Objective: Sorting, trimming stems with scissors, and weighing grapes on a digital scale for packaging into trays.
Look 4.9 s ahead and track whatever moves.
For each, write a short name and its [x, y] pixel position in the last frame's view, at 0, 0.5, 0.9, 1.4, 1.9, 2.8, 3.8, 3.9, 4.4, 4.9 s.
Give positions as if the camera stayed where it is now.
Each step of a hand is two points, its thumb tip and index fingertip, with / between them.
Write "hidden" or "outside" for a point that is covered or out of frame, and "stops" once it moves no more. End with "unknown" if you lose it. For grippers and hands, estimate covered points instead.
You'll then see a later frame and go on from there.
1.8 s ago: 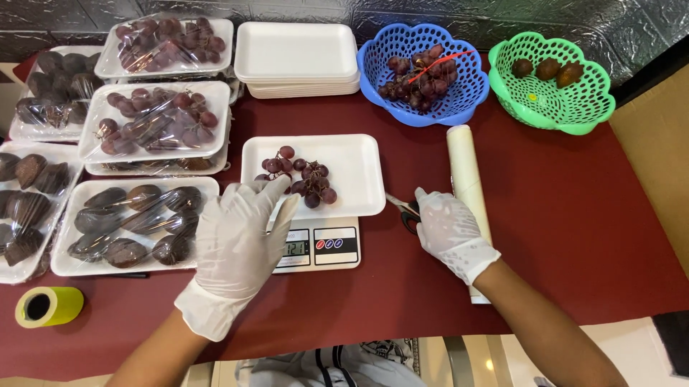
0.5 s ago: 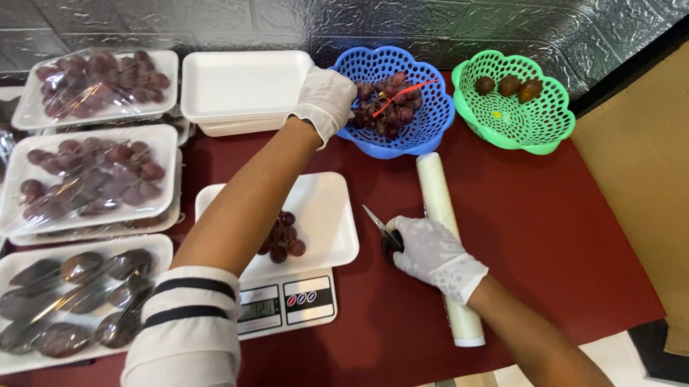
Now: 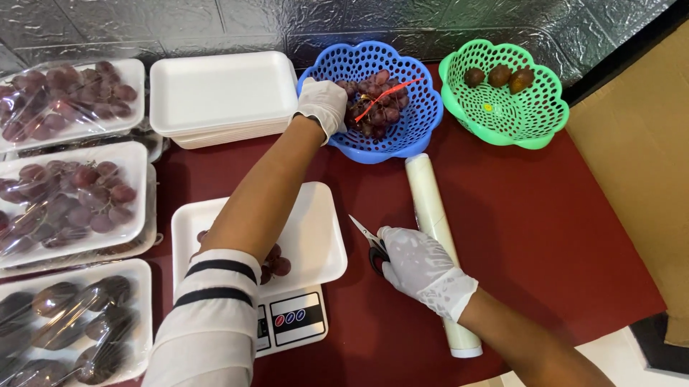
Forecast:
black-handled scissors: [372, 242] [373, 243] [381, 239] [390, 164] [373, 135] [384, 137] [380, 136] [380, 136] [396, 156] [380, 236]
large grape bunch with red tie: [375, 104] [375, 104] [375, 104] [377, 106] [385, 101] [395, 109] [395, 109] [395, 109] [393, 114] [393, 114]
left hand: [340, 119]/[338, 100] [336, 113]/[336, 104] [334, 102]/[333, 104] [328, 104]/[333, 107] [335, 107]/[345, 106] [346, 101]/[361, 99] [344, 97]/[359, 99] [342, 99]/[359, 99] [349, 100]/[354, 87] [344, 101]/[347, 92]
right hand: [382, 264]/[384, 246] [383, 262]/[383, 249] [396, 261]/[381, 237] [388, 194]/[379, 165] [371, 115]/[354, 132] [386, 119]/[364, 140] [378, 114]/[360, 136] [378, 115]/[362, 135] [380, 159]/[376, 148] [379, 253]/[393, 247]

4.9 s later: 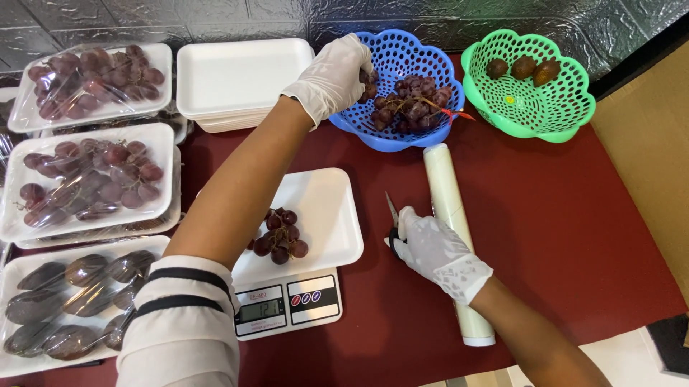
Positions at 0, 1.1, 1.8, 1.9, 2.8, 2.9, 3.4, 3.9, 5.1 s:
black-handled scissors: [395, 226] [390, 243] stops
small dark grape sprig: [368, 85] [377, 91] [304, 162] [294, 171] [278, 190] [278, 191] [278, 192] [278, 194] [285, 196]
left hand: [365, 88]/[369, 79] [370, 86]/[379, 78] [310, 179]/[306, 153] [298, 189]/[295, 162] [274, 208]/[270, 181] [272, 208]/[267, 183] [272, 204]/[271, 186] [270, 205]/[271, 186] [269, 195]/[262, 187]
right hand: [395, 241]/[409, 235] [400, 88]/[391, 84] [320, 163]/[313, 144] [307, 174]/[302, 156] [282, 197]/[275, 175] [279, 198]/[274, 175] [282, 206]/[274, 185] [286, 203]/[278, 182] [389, 250]/[396, 217]

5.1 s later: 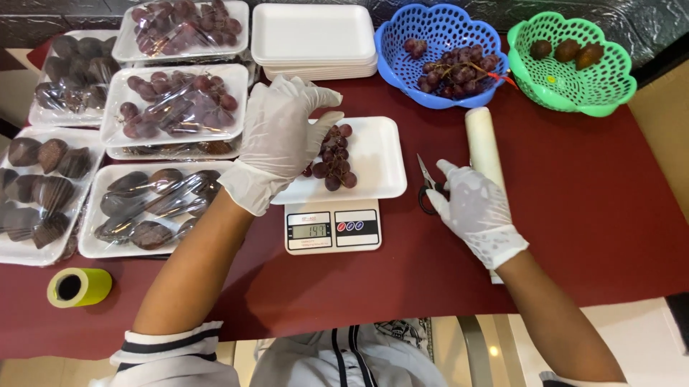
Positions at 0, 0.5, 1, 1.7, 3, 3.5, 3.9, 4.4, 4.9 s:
small cluster of round red grapes: [416, 47] [416, 47] [416, 47] [416, 47] [409, 37] [384, 48] [360, 103] [359, 142] [368, 136]
left hand: [338, 116]/[335, 105] [356, 122]/[353, 113] [390, 95]/[376, 95] [406, 62]/[399, 45] [385, 23]/[387, 18] [381, 42]/[384, 40] [361, 105]/[366, 82] [364, 148]/[369, 121] [361, 148]/[365, 123]
right hand: [429, 193]/[438, 165] [431, 199]/[439, 170] [432, 199]/[438, 184] [446, 34]/[449, 25] [422, 27]/[418, 32] [402, 38]/[395, 42] [372, 90]/[376, 78] [369, 131]/[368, 120] [376, 126]/[372, 117]

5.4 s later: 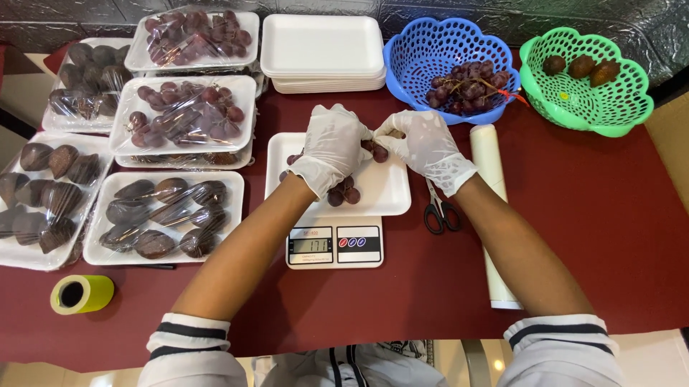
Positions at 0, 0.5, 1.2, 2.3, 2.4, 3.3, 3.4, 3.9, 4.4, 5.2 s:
black-handled scissors: [437, 207] [437, 207] [437, 207] [432, 201] [431, 200] [445, 190] [453, 176] [488, 105] [470, 91] [467, 92]
large grape bunch with red tie: [467, 88] [467, 88] [467, 88] [467, 88] [467, 88] [467, 88] [467, 88] [467, 88] [473, 73] [472, 73]
left hand: [366, 163]/[370, 140] [367, 158]/[369, 143] [368, 149]/[369, 128] [374, 150]/[377, 134] [375, 145]/[375, 128] [429, 85]/[389, 79] [436, 69]/[400, 58] [437, 84]/[421, 74] [445, 108]/[429, 85] [438, 91]/[432, 88]
right hand: [380, 142]/[378, 135] [377, 146]/[376, 138] [389, 130]/[387, 118] [429, 218]/[439, 191] [427, 219]/[439, 191] [459, 203]/[451, 171] [466, 189]/[457, 158] [483, 79]/[473, 104] [461, 75]/[479, 85] [456, 75]/[464, 90]

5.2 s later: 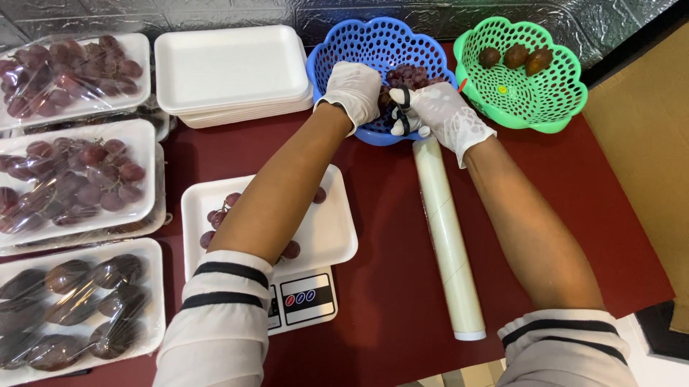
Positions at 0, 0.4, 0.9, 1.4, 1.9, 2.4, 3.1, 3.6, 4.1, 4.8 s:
black-handled scissors: [401, 110] [407, 110] [429, 131] [419, 124] [403, 118] [401, 115] [401, 117] [401, 120] [399, 200] [382, 230]
left hand: [374, 100]/[367, 98] [376, 102]/[367, 98] [365, 103]/[363, 96] [362, 100]/[362, 90] [365, 103]/[364, 86] [363, 103]/[363, 93] [364, 107]/[366, 90] [362, 100]/[361, 91] [364, 93]/[358, 87] [359, 96]/[355, 86]
right hand: [385, 93]/[397, 109] [386, 98]/[399, 115] [409, 125]/[426, 150] [408, 100]/[403, 124] [404, 96]/[401, 116] [407, 93]/[398, 114] [407, 97]/[397, 116] [402, 99]/[387, 119] [397, 213]/[400, 199] [395, 240]/[399, 242]

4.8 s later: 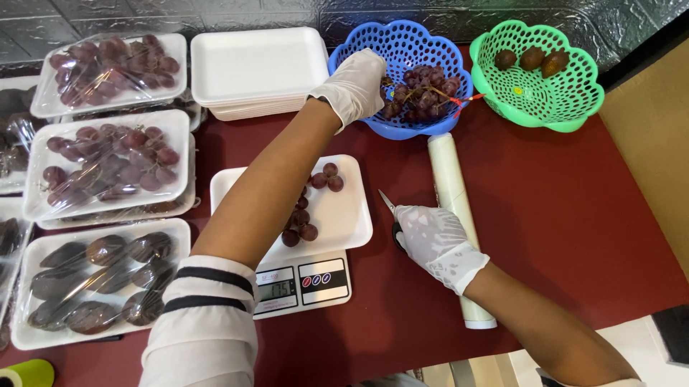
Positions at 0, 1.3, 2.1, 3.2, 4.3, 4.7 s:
black-handled scissors: [394, 217] [395, 251] [395, 251] hidden [395, 231] [393, 226]
small red grape sprig: [385, 84] [316, 189] [312, 221] [321, 208] [313, 233] [313, 233]
left hand: [375, 94]/[372, 84] [323, 198]/[323, 153] [313, 232]/[315, 196] [326, 220]/[322, 170] [321, 219]/[309, 200] [300, 185]/[291, 167]
right hand: [407, 231]/[410, 232] [322, 166]/[328, 168] [328, 203]/[330, 207] [336, 203]/[337, 193] [396, 253]/[405, 224] [397, 242]/[407, 241]

